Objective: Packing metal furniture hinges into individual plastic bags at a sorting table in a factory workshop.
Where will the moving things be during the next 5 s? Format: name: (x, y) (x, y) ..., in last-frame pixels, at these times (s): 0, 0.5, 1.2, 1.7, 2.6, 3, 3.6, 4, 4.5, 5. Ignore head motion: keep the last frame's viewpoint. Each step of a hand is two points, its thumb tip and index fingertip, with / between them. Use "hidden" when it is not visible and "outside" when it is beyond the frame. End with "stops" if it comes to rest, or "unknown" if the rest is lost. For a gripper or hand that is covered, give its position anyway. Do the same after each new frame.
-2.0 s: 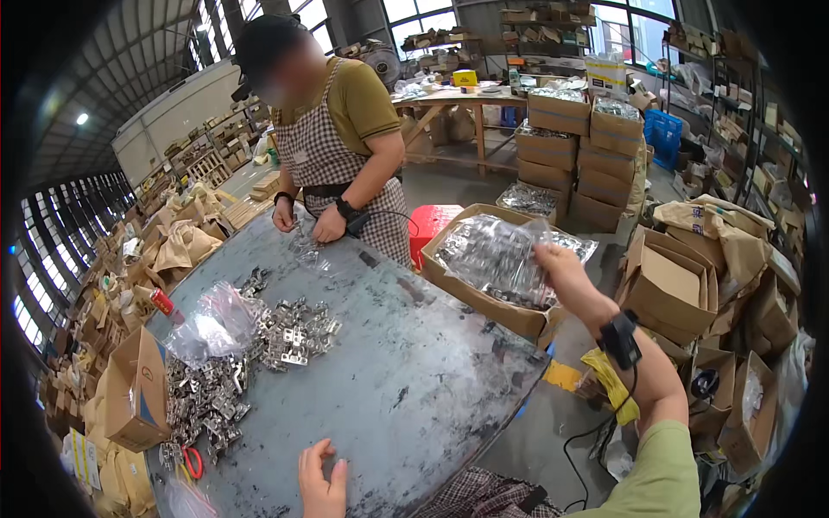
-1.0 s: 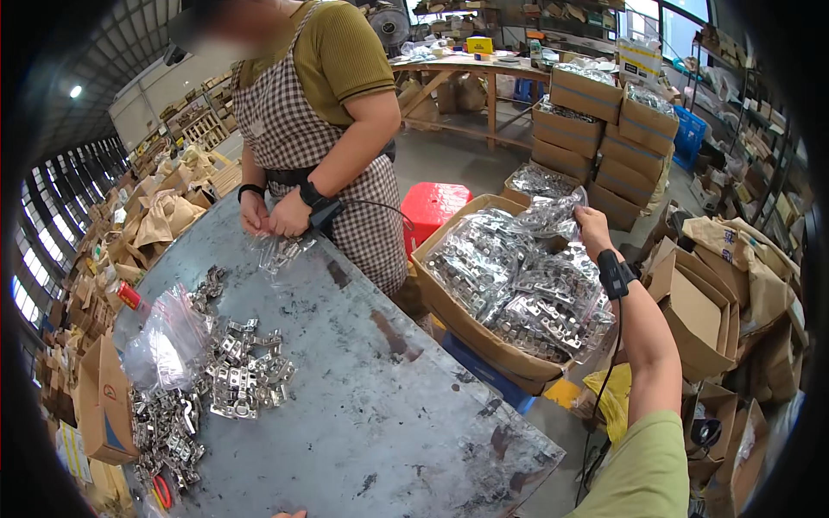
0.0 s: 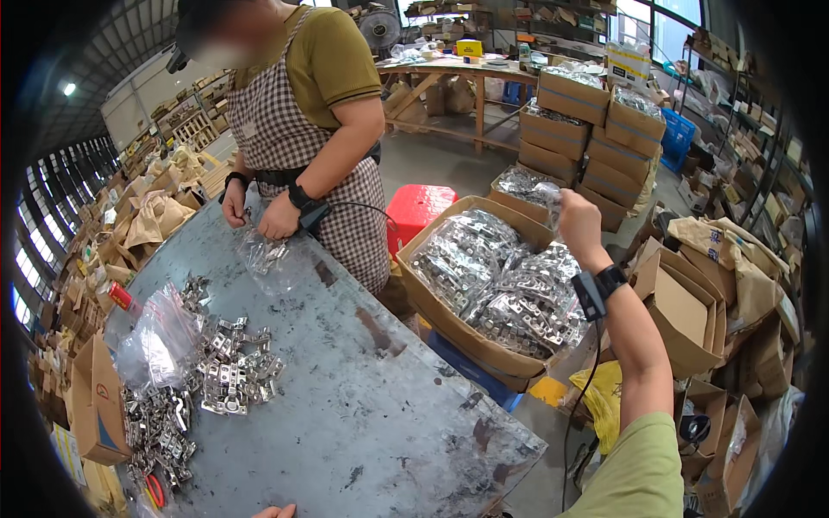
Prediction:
clear zip bag full of hinges: (547, 240) (498, 281) (502, 265) (439, 290) (518, 284) (522, 286) (540, 291) (530, 396) (393, 463) (400, 457)
left hand: outside/(293, 507) outside/(290, 507) outside/(294, 512) outside/(296, 514) outside/(304, 515) outside/(303, 514) outside/(299, 513) (451, 503)/(377, 448) (326, 425)/(331, 425) (338, 424)/(338, 421)
right hand: (559, 204)/(562, 202) (500, 260)/(502, 262) (496, 261)/(510, 239) (417, 256)/(416, 250) (520, 279)/(524, 269) (531, 263)/(536, 264) (567, 243)/(571, 243) (576, 300)/(588, 287) (366, 391)/(372, 388) (362, 384)/(370, 381)

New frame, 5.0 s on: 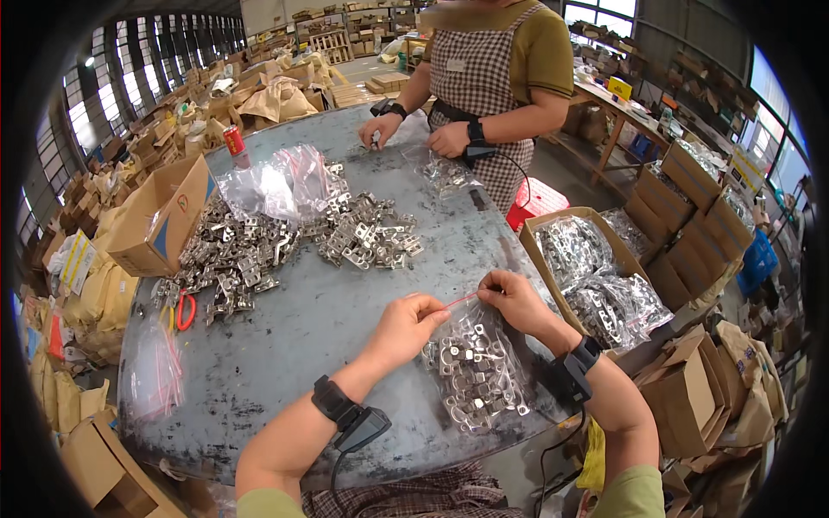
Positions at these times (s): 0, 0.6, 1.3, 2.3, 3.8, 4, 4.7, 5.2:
clear zip bag full of hinges: (475, 366) (474, 373) (466, 378) (476, 369) (606, 304) stops
left hand: (446, 314)/(442, 313) (449, 313)/(445, 316) (445, 323)/(441, 325) (430, 317)/(424, 318) (426, 312)/(421, 313) (433, 324)/(430, 324) stops
right hand: (479, 292)/(482, 294) (466, 302)/(470, 302) (452, 318)/(455, 314) (469, 311)/(472, 304) (630, 280)/(630, 279) (623, 278)/(623, 275) (605, 281)/(608, 280) (608, 279)/(609, 279)

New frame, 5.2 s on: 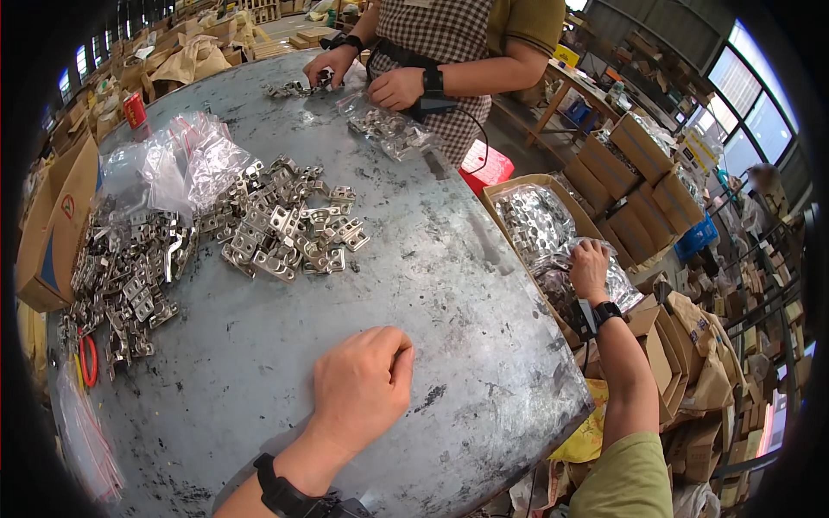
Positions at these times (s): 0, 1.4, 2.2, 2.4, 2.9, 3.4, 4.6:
clear zip bag full of hinges: (567, 281) (560, 275) (577, 286) (602, 286) (731, 364) (710, 356) (613, 403)
left hand: (405, 353)/(400, 356) (407, 346)/(405, 346) (424, 347)/(417, 341) (552, 343)/(552, 326) (626, 323)/(627, 321) (624, 332)/(628, 328) (472, 441)/(474, 431)
right hand: (574, 256)/(576, 256) (567, 251)/(566, 251) (586, 261)/(586, 262) (610, 267)/(610, 271) (639, 320)/(644, 319) (609, 334)/(602, 320) (567, 252)/(562, 245)

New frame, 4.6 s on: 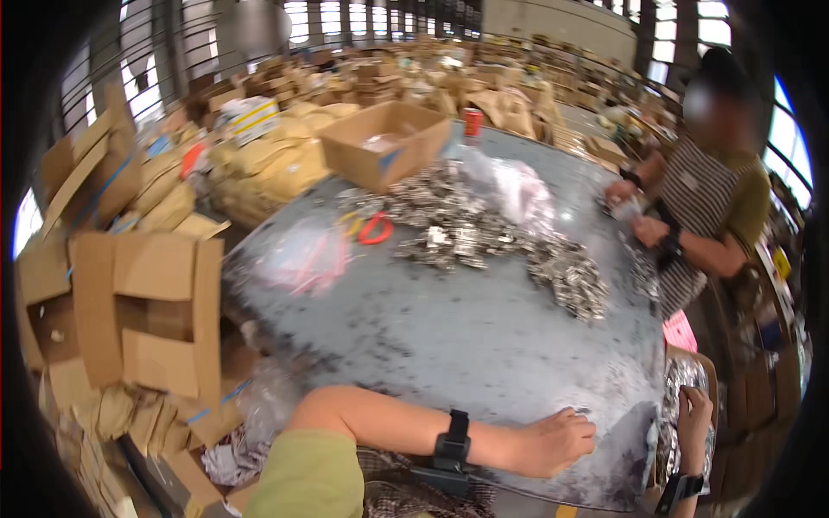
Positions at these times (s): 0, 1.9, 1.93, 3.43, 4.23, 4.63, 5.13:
clear zip bag with red seal: hidden (441, 325) (438, 325) (455, 339) (363, 294) (382, 326) (363, 311)
bunch of metal hinges: (434, 218) (434, 218) (434, 218) (434, 218) (434, 218) (413, 200) (482, 248)
left hand: (567, 454)/(573, 449) (452, 298)/(445, 296) (453, 290)/(447, 287) (473, 322)/(458, 334) (402, 278)/(399, 279) (416, 330)/(415, 333) (406, 308)/(405, 313)
right hand: (684, 396)/(685, 391) (483, 325)/(481, 328) (484, 324)/(483, 328) (472, 331)/(471, 337) (427, 230)/(435, 214) (385, 213)/(394, 189) (464, 244)/(464, 217)

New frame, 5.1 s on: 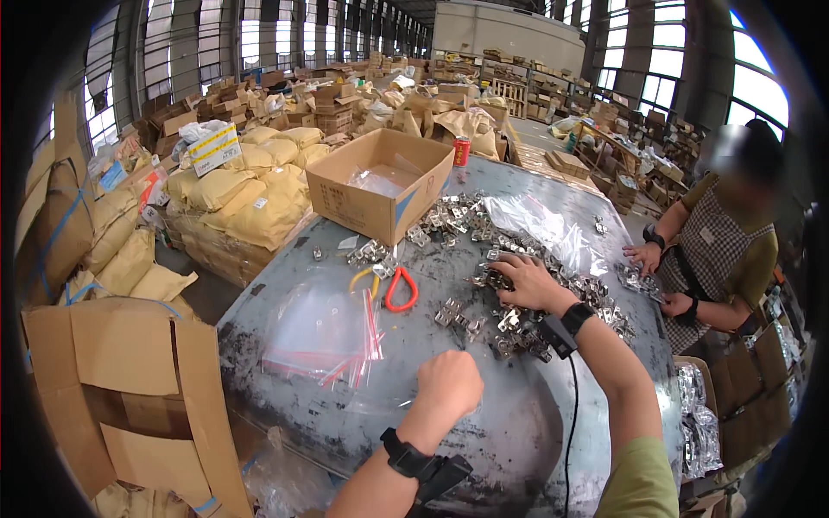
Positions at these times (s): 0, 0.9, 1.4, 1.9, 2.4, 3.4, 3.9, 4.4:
clear zip bag with red seal: (414, 385) (461, 368) (474, 378) (487, 382) (494, 389) (490, 404) (477, 378) (478, 379)
bunch of metal hinges: (516, 295) (533, 286) stops
silver metal hinge: hidden (552, 335) (554, 411) (549, 428) (551, 424) (510, 403) (485, 381) (487, 378)
silver metal hinge: hidden hidden hidden hidden hidden (590, 381) (584, 372) (557, 423)
left hand: (466, 377)/(462, 381) (497, 347)/(495, 345) (520, 380)/(516, 366) (527, 377)/(528, 371) (537, 391)/(538, 389) (530, 428)/(534, 411) (510, 426)/(515, 407) (508, 410)/(509, 404)
right hand: (501, 294)/(497, 265) (557, 355)/(555, 332) (547, 428)/(560, 401) (561, 436)/(556, 435) (566, 419)/(563, 422) (523, 425)/(516, 423) (584, 376)/(590, 371) (571, 408)/(565, 414)

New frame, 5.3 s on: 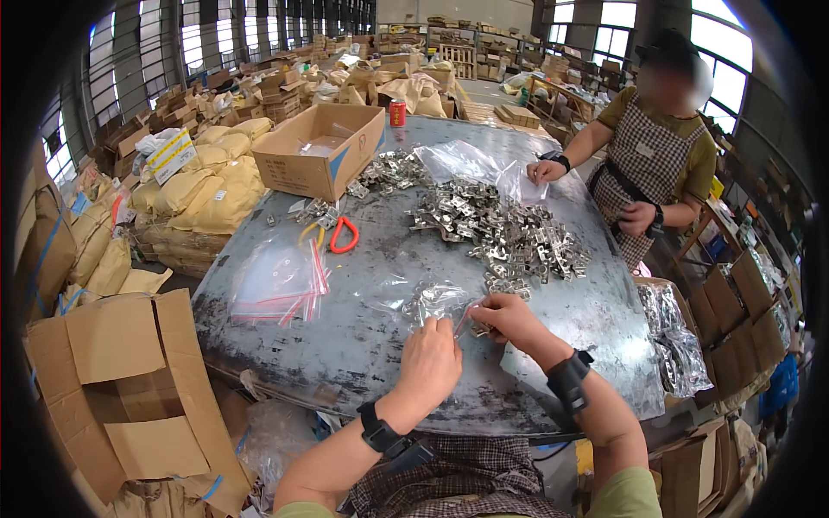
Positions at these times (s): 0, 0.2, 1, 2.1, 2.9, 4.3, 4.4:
clear zip bag with red seal: (417, 302) (418, 305) (410, 294) (407, 300) (411, 301) (400, 291) (403, 290)
silver metal hinge: (479, 322) (461, 323) (411, 306) hidden hidden hidden hidden
silver metal hinge: hidden hidden (509, 287) (512, 315) (481, 324) (420, 299) (413, 294)
left hand: (452, 338)/(449, 335) (446, 345)/(441, 342) (469, 313)/(467, 305) (461, 326)/(460, 320) (469, 324)/(467, 318) (461, 310)/(454, 301) (460, 311)/(453, 302)
right hand: (472, 313)/(476, 314) (475, 324)/(468, 321) (477, 278)/(434, 299) (529, 321)/(529, 316) (477, 327)/(483, 320) (473, 271)/(438, 292) (476, 275)/(446, 295)

